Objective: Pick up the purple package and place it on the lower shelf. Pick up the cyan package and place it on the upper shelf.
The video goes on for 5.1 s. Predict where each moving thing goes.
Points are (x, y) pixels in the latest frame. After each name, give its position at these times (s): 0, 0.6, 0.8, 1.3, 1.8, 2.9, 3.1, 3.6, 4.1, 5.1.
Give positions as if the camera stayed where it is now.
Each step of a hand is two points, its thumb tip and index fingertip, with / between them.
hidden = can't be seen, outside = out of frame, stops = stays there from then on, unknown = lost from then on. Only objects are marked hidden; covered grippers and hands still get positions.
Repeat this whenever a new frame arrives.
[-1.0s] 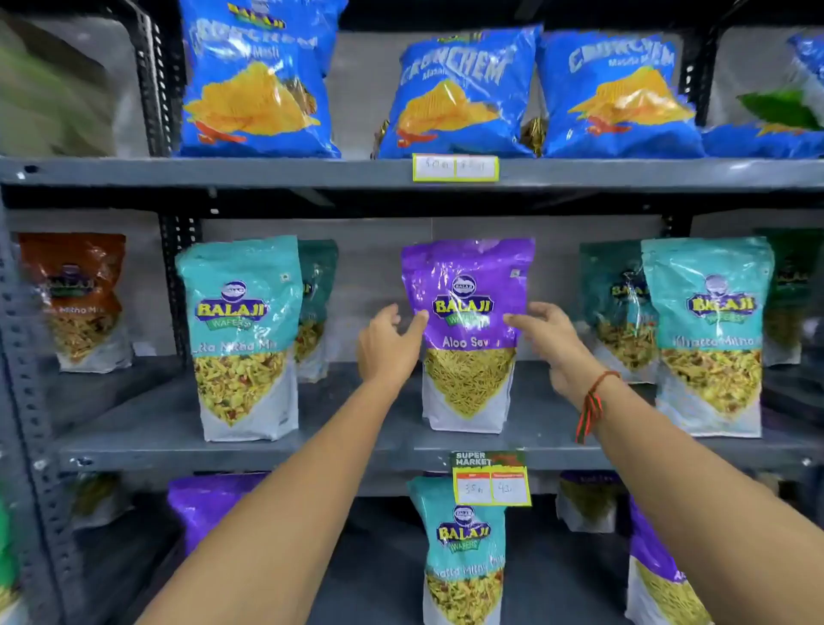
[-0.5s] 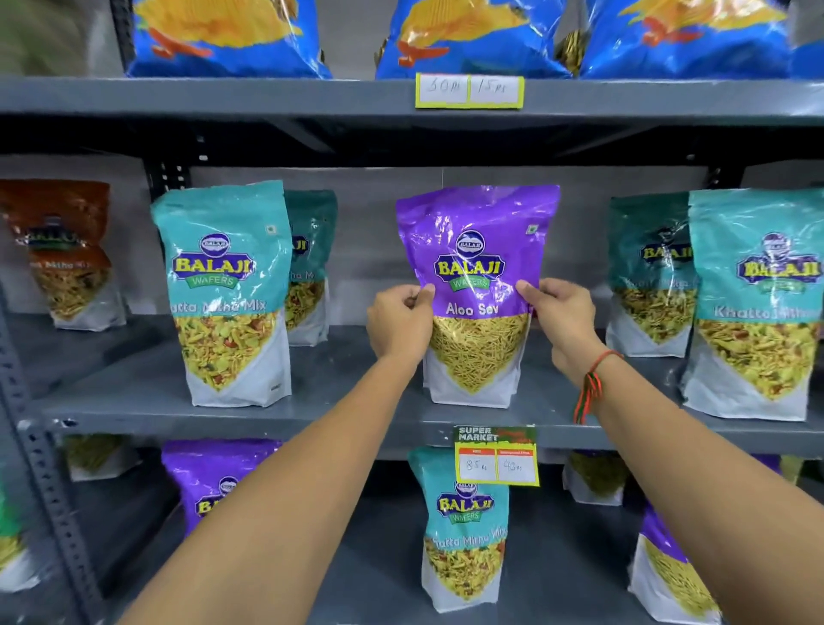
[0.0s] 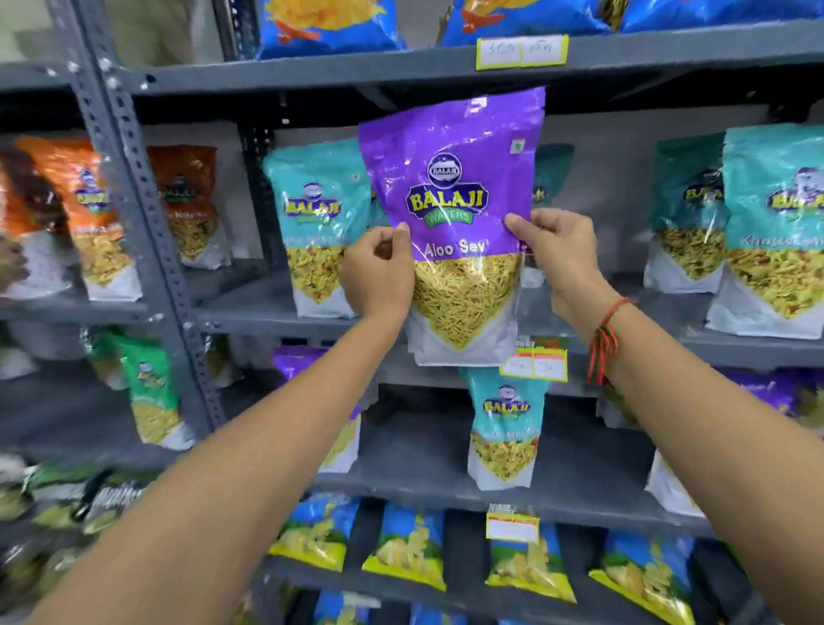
purple Aloo Sev package: (458, 235) (400, 420) (408, 418) stops
cyan Khatta Mitha Mix package: (505, 425) (505, 425) (505, 425) (505, 425) (505, 425) (507, 486) (505, 468) (533, 246) (524, 243) (525, 240)
left hand: (402, 223)/(406, 244) (361, 410)/(360, 430) (372, 412)/(368, 434) (373, 412)/(372, 423) (447, 403)/(436, 400) (474, 470)/(461, 501) (464, 441)/(461, 466) (494, 217)/(485, 250) (495, 211)/(491, 232) (508, 301)/(473, 270)
right hand: (505, 220)/(501, 229) (438, 402)/(442, 418) (436, 409)/(437, 420) (428, 409)/(427, 416) (498, 419)/(501, 414) (536, 468)/(570, 501) (540, 450)/(580, 484) (577, 218)/(605, 255) (565, 217)/(574, 249) (521, 304)/(547, 260)

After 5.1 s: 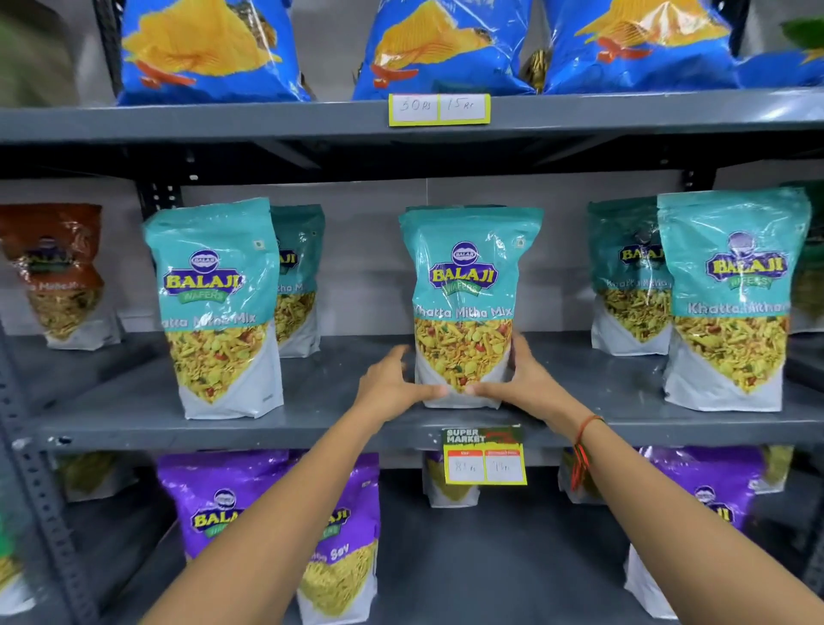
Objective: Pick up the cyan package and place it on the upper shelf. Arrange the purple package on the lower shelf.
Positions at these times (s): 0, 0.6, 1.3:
purple Aloo Sev package: (339, 541) (339, 541) (365, 528)
left hand: (449, 389)/(408, 348) (304, 534)/(289, 527) (359, 602)/(340, 569)
right hand: (463, 393)/(490, 335) (353, 538)/(354, 519) (386, 595)/(399, 569)

